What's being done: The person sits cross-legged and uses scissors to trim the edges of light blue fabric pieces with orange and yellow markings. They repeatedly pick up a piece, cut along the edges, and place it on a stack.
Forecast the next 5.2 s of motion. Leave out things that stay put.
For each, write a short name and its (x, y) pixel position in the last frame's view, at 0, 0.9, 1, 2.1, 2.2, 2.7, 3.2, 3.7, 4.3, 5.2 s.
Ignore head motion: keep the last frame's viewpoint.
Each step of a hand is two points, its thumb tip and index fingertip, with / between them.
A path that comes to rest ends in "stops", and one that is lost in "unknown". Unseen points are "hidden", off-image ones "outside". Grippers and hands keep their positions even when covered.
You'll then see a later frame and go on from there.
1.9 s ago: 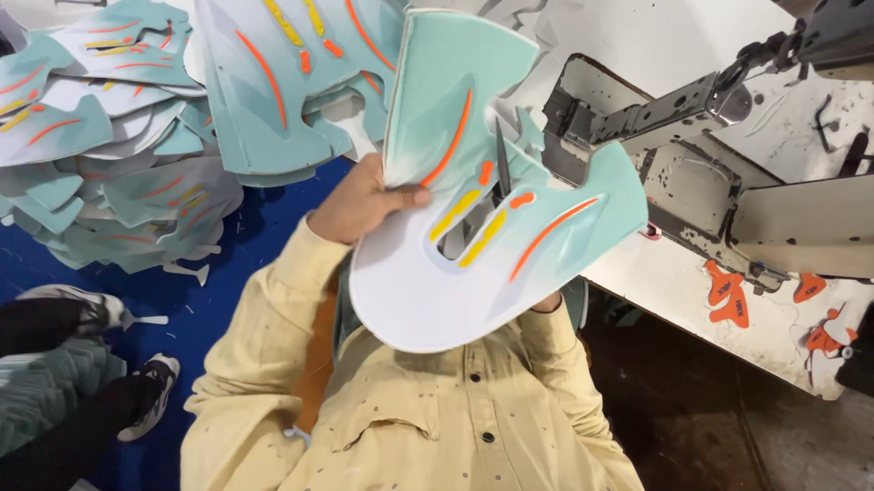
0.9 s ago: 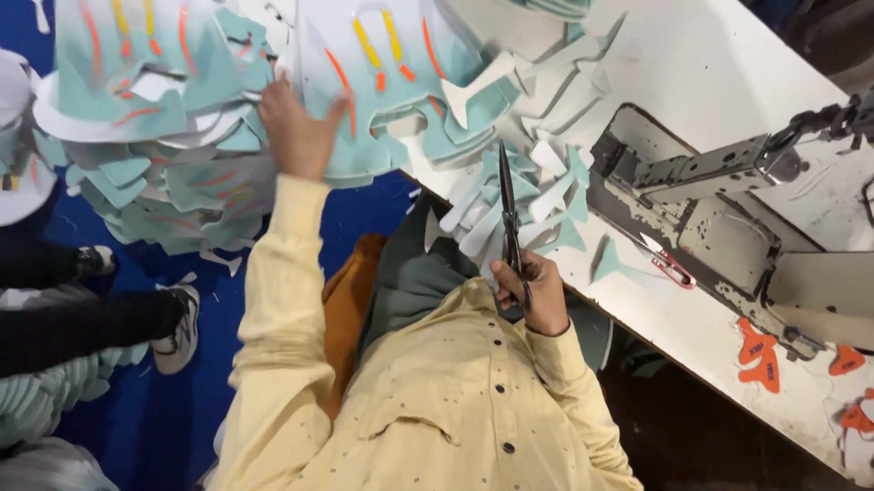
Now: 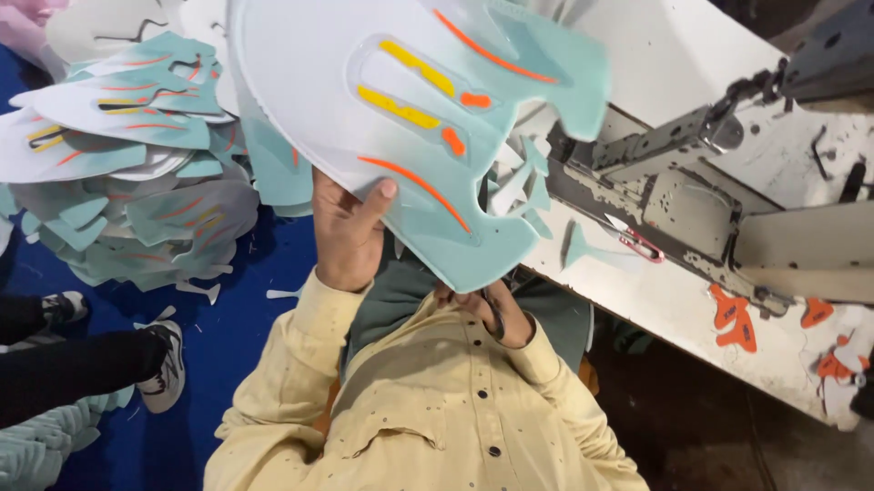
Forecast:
black scissors: (493, 307) (499, 217) (504, 211) (502, 242) (499, 240) (499, 240) (498, 240) (500, 238) (499, 245) (498, 224)
light blue and white fabric piece: (421, 102) (453, 122) (464, 124) (488, 164) (485, 164) (488, 174) (489, 177) (498, 199) (502, 215) (503, 224)
left hand: (389, 184)/(355, 133) (416, 194)/(406, 162) (426, 192)/(423, 171) (431, 183)/(427, 157) (428, 183)/(425, 157) (432, 192)/(427, 165) (432, 187)/(425, 153) (441, 186)/(432, 145) (460, 182)/(447, 155) (443, 184)/(445, 162)
right hand: (470, 300)/(453, 286) (489, 281)/(483, 267) (485, 279)/(479, 270) (495, 284)/(485, 279) (490, 283)/(488, 283) (488, 284)/(493, 287) (487, 280)/(495, 290) (484, 283)/(481, 289) (482, 285)/(474, 270) (475, 277)/(471, 258)

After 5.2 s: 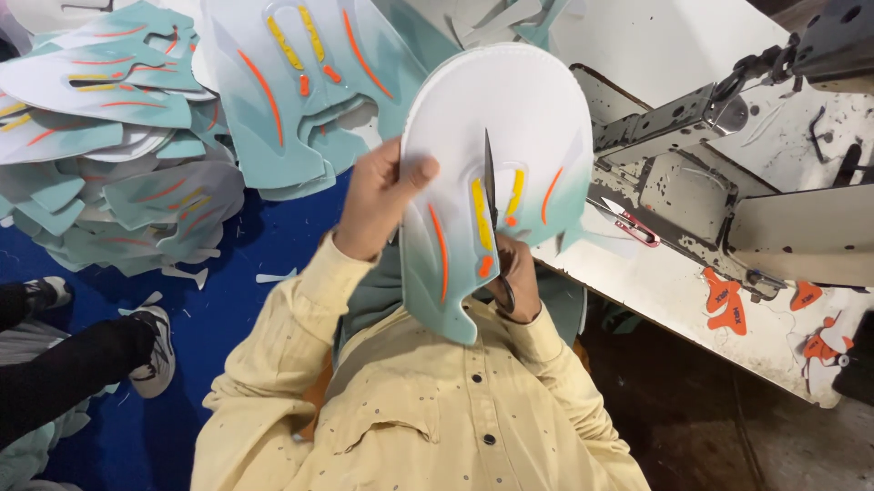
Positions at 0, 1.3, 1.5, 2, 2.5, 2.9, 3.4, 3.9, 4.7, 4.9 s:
black scissors: (493, 211) (513, 181) (503, 176) (511, 161) (499, 169) (502, 186) (513, 197) (519, 196) (500, 259) (483, 208)
light blue and white fabric piece: (498, 211) (547, 182) (550, 173) (520, 130) (510, 151) (513, 175) (517, 213) (509, 227) (400, 166) (116, 59)
left hand: (437, 170)/(438, 147) (446, 196)/(437, 155) (448, 200)/(441, 152) (477, 222)/(474, 175) (460, 183)/(459, 152) (460, 203)/(462, 171) (466, 222)/(468, 193) (454, 219)/(463, 189) (332, 177)/(317, 137) (160, 96)/(135, 78)
right hand: (469, 265)/(466, 246) (484, 274)/(474, 269) (488, 277)/(481, 278) (479, 262)/(480, 242) (499, 264)/(500, 247) (509, 266)/(510, 248) (512, 267)/(515, 248) (508, 262)/(513, 239) (481, 251)/(482, 238) (473, 254)/(482, 264)

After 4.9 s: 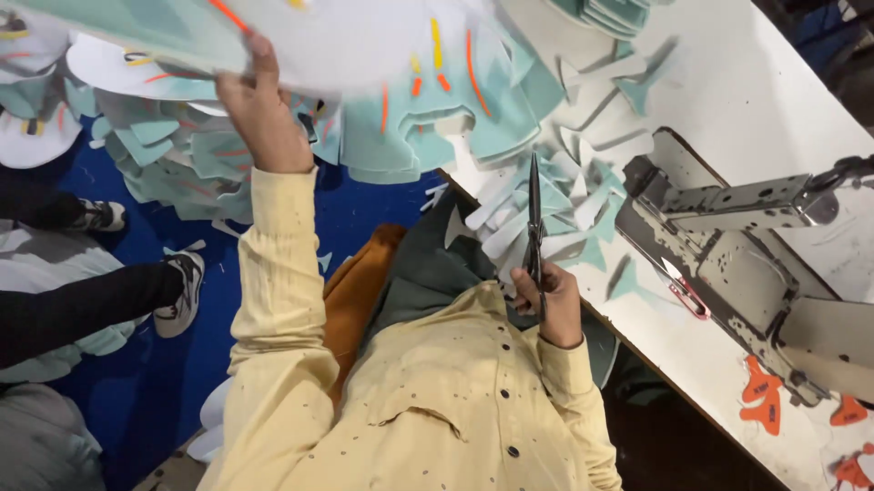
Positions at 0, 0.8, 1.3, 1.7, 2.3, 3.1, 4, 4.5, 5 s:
black scissors: (534, 232) (539, 238) (529, 232) (535, 233) (554, 249) (544, 248) stops
light blue and white fabric piece: (266, 20) (243, 29) stops
light blue and white fabric piece: (426, 65) (476, 77) (522, 127) (527, 143) (553, 175) (554, 185) (552, 216) (552, 221) (551, 224)
left hand: (283, 61)/(262, 42) (420, 148)/(398, 110) (492, 200)/(491, 177) (495, 209)/(497, 188) (498, 212)/(503, 200) (493, 207)/(497, 188) (514, 184)/(516, 129) (511, 198)/(508, 149) (513, 178)/(514, 146)
right hand: (515, 273)/(519, 285) (516, 275)/(512, 284) (502, 299)/(486, 292) (500, 295)/(505, 273) (527, 280)/(515, 268) (524, 291)/(525, 297) (525, 297)/(506, 288) (509, 290)/(504, 296) (512, 292)/(502, 291)

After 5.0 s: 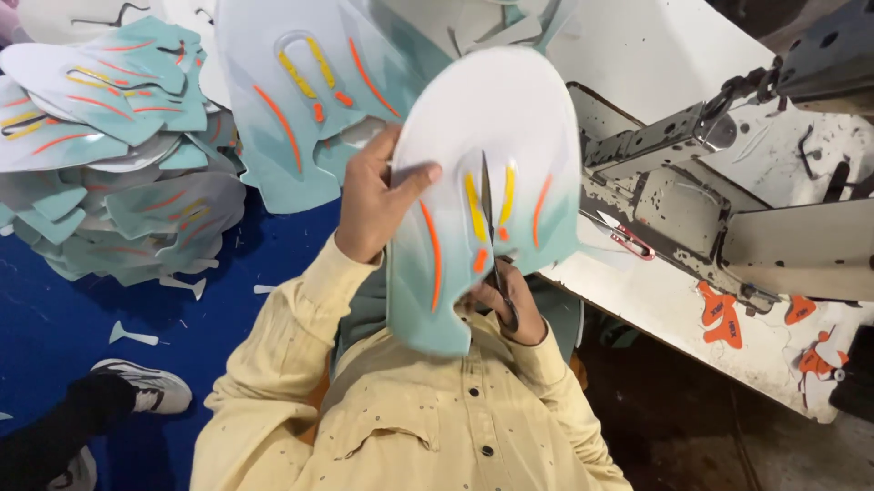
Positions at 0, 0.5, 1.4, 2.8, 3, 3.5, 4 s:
black scissors: (490, 235) (500, 217) (494, 187) (509, 171) (510, 184) (497, 196) (501, 207)
light blue and white fabric piece: (492, 211) (505, 230) (525, 214) (519, 141) (519, 159) (503, 181) (510, 208)
left hand: (440, 175)/(435, 141) (454, 194)/(453, 160) (436, 193)/(432, 166) (455, 207)/(457, 175) (456, 190)/(453, 160) (452, 210)/(456, 190) (454, 207)/(460, 191)
right hand: (473, 285)/(466, 284) (480, 279)/(472, 251) (471, 272)/(467, 265) (493, 274)/(499, 243) (497, 271)/(502, 242) (524, 287)/(526, 262) (529, 287)/(527, 264)

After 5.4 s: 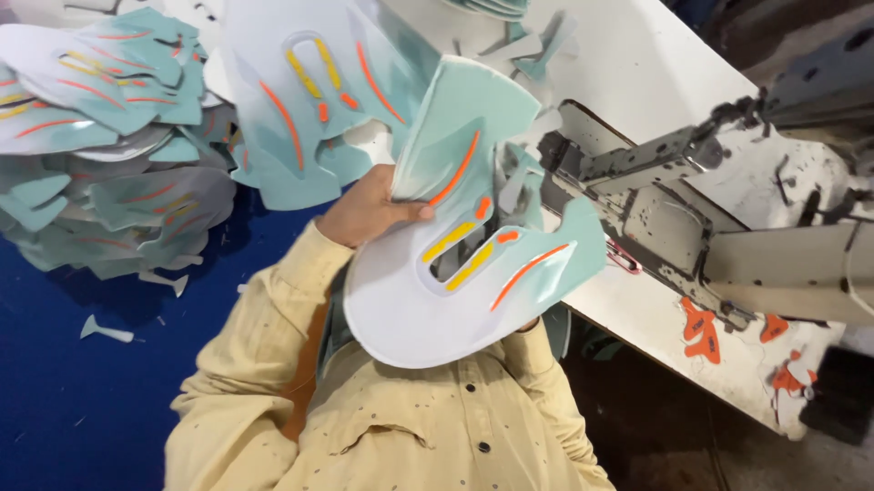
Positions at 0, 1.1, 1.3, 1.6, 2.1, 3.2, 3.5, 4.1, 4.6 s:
black scissors: (489, 229) (503, 226) (481, 228) (492, 220) (498, 215) (506, 245) (500, 244) stops
light blue and white fabric piece: (464, 245) (227, 44) stops
light blue and white fabric piece: (321, 79) (370, 49) (391, 83) (448, 116) (464, 131) (499, 170) (498, 174) (502, 200) (504, 219)
left hand: (433, 217)/(443, 189) (342, 157)/(313, 126) (374, 177)/(369, 158) (425, 200)/(424, 174) (432, 198)/(433, 172) (439, 188)/(438, 169) (440, 191)/(438, 168) (444, 213)/(443, 199) (461, 185)/(459, 134)
right hand: (519, 264)/(507, 245) (480, 268)/(479, 276) (473, 287)/(465, 284) (459, 301)/(449, 283) (485, 292)/(470, 282) (489, 287)/(491, 288) (488, 288)/(493, 293) (483, 285)/(484, 290) (481, 291)/(472, 285)

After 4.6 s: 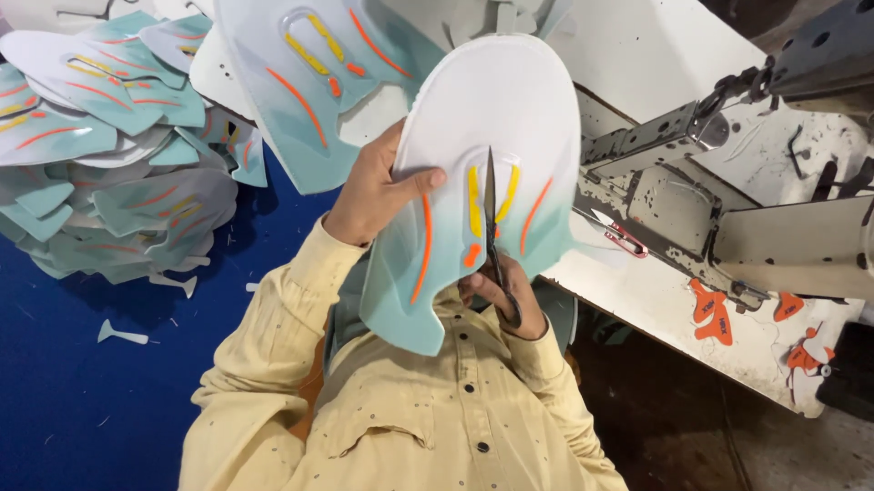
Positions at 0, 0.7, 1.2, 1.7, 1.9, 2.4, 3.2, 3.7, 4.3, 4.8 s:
black scissors: (490, 232) (491, 228) (501, 178) (497, 168) (502, 179) (490, 191) (499, 172) (507, 192) (510, 207) (512, 188)
light blue and white fabric piece: (492, 205) (493, 217) (519, 220) (540, 181) (543, 191) (538, 190) (505, 154) (514, 183) (510, 226) (487, 222)
left hand: (444, 173)/(439, 118) (439, 171)/(438, 136) (436, 177)/(438, 149) (430, 183)/(429, 147) (440, 198)/(436, 160) (445, 187)/(442, 150) (453, 194)/(450, 177) (463, 200)/(464, 179) (463, 223)/(467, 207) (444, 203)/(455, 172)
right hand: (475, 279)/(466, 273) (476, 284)/(471, 265) (495, 252)/(465, 233) (464, 278)/(467, 275) (467, 276)/(467, 275) (475, 280)/(473, 271) (513, 278)/(500, 265) (519, 265)/(492, 250) (536, 263)/(494, 247) (493, 281)/(470, 259)

